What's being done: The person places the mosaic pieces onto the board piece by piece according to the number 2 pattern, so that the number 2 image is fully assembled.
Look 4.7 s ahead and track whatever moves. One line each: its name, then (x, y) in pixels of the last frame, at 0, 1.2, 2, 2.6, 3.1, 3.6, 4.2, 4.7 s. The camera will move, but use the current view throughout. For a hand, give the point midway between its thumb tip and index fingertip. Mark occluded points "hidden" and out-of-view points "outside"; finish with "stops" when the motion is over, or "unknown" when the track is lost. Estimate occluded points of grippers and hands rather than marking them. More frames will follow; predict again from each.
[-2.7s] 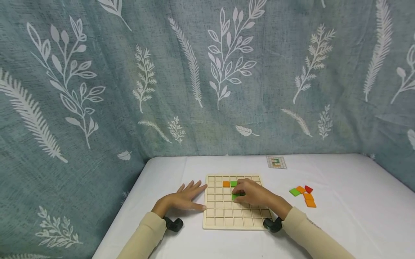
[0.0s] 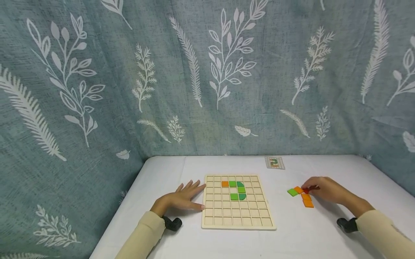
red quarter-circle tile: (306, 190) (305, 188) (275, 187) (250, 187) (239, 189) (230, 191) (226, 194) (226, 196)
right hand: (306, 189) (304, 187) (275, 187) (253, 186) (242, 189) (234, 191) (229, 194) (229, 195)

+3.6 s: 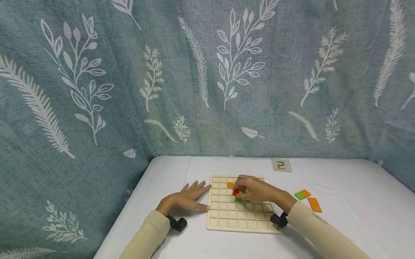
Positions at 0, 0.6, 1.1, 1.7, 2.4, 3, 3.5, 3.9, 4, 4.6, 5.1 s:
right hand: (239, 193) (235, 196) (235, 197) (235, 198) (235, 198) (235, 198) (234, 196) (240, 192) (245, 191) (281, 185) (296, 189)

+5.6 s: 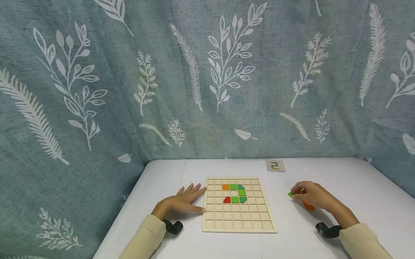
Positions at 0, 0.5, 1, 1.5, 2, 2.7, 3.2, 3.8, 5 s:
light green square tile: (292, 194) (291, 195) (291, 193) (292, 194) (285, 194) (276, 194) (265, 194) (247, 195) (229, 200)
right hand: (294, 193) (293, 194) (292, 193) (291, 193) (285, 194) (276, 194) (266, 193) (250, 194) (233, 199)

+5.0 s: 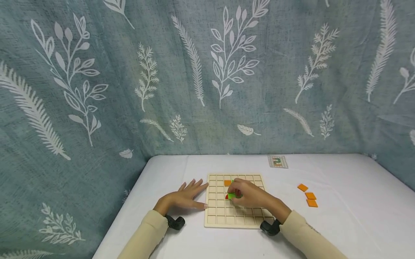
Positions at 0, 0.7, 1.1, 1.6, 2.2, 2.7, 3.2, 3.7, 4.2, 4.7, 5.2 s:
right hand: (235, 195) (231, 201) (231, 201) (231, 202) (236, 194) (260, 185) (286, 176) (299, 182) (302, 185) stops

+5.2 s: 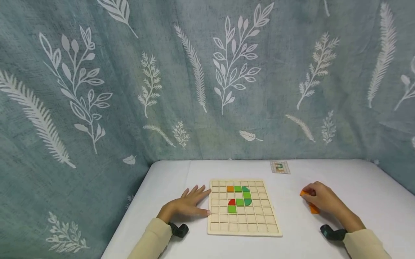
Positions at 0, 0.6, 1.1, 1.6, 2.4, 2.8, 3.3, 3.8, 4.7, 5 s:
orange square tile: (303, 194) (287, 185) (257, 198) (237, 207) (235, 215) (232, 217) stops
right hand: (305, 192) (287, 185) (259, 196) (240, 206) (238, 213) (235, 215) (235, 217) (235, 217) (242, 203) (262, 195)

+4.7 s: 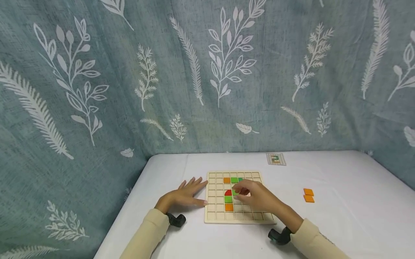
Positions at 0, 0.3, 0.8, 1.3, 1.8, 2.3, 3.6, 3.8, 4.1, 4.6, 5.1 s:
orange square tile: (309, 191) (309, 191) (309, 191) (309, 191) (308, 192) (308, 189) (263, 188) (254, 190) (243, 196) (239, 200) (238, 203)
right hand: (238, 193) (257, 184) (298, 173) (309, 186) (307, 189) (307, 188) (266, 187) (256, 188) (245, 195) (241, 200) (240, 203)

